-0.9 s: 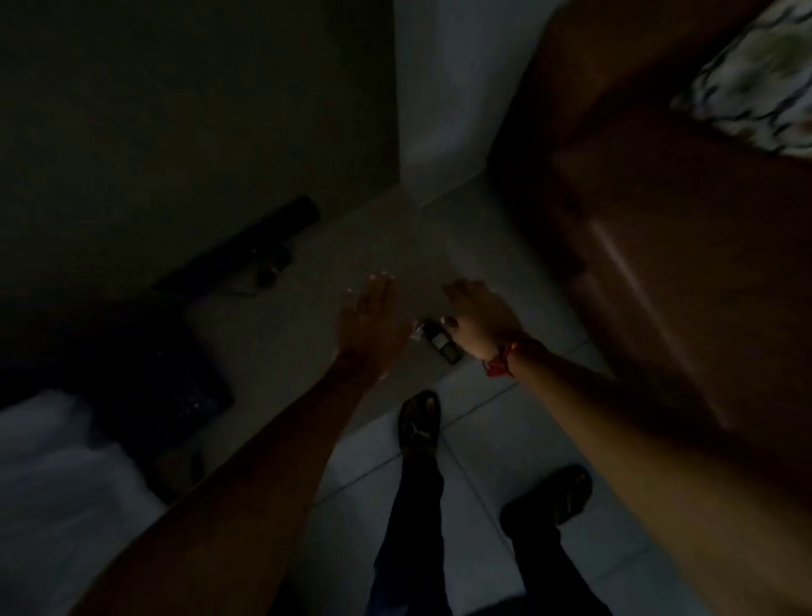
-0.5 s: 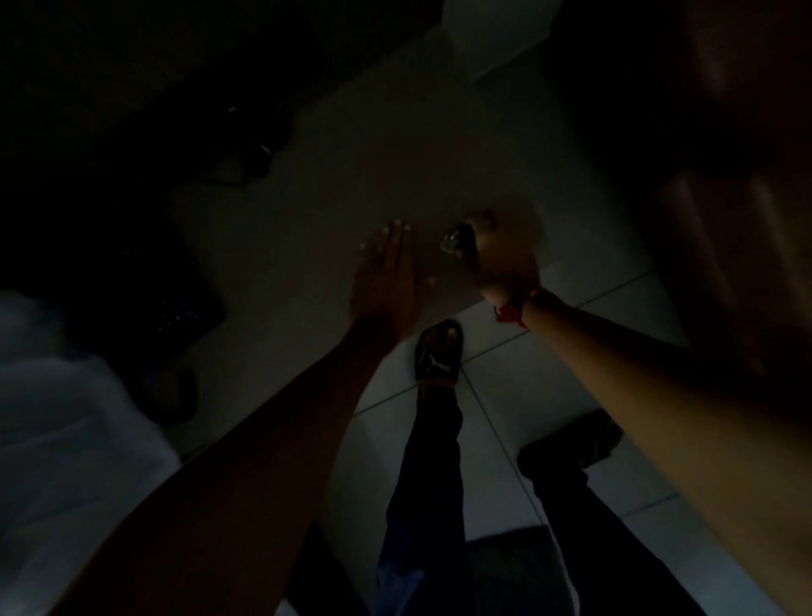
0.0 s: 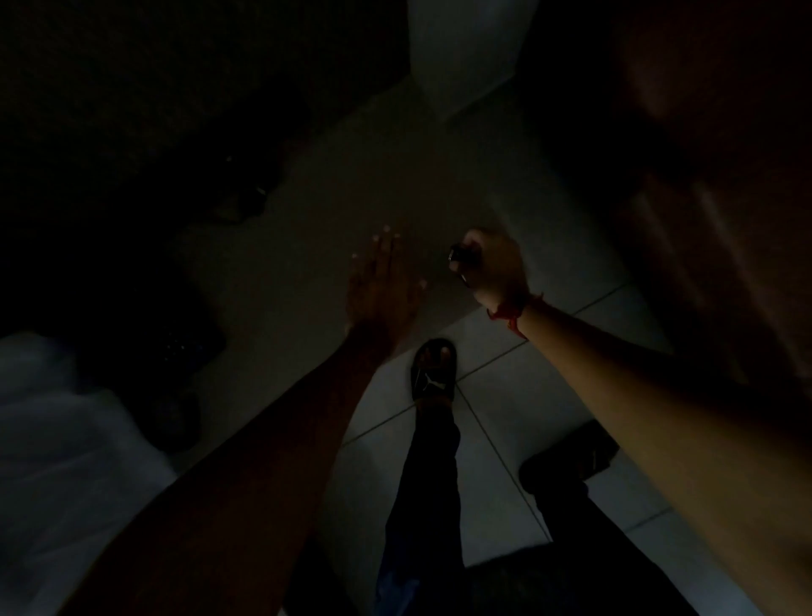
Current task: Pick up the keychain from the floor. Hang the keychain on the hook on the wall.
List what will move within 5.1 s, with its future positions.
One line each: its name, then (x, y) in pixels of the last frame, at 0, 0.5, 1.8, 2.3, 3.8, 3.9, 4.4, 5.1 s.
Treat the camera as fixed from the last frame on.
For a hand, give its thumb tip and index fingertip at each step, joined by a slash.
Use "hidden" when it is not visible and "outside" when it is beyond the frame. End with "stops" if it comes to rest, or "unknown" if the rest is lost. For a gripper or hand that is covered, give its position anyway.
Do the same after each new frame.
left hand: (421, 280)/(393, 232) outside unknown
right hand: (455, 254)/(461, 254) outside unknown

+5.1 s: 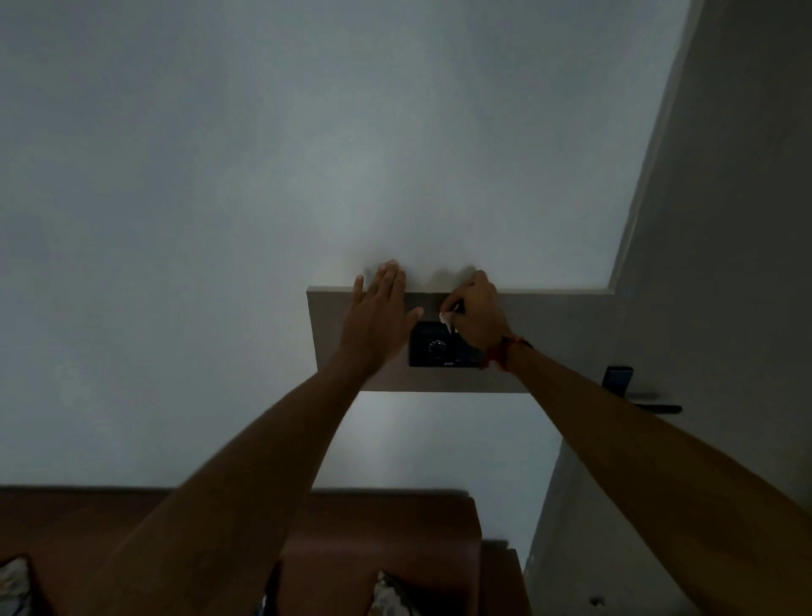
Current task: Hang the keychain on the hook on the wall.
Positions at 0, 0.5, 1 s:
left hand: (419, 307)/(397, 266) (421, 309)/(401, 268) (433, 320)/(418, 275)
right hand: (443, 319)/(444, 315) (465, 325)/(453, 311) (477, 316)/(474, 309)

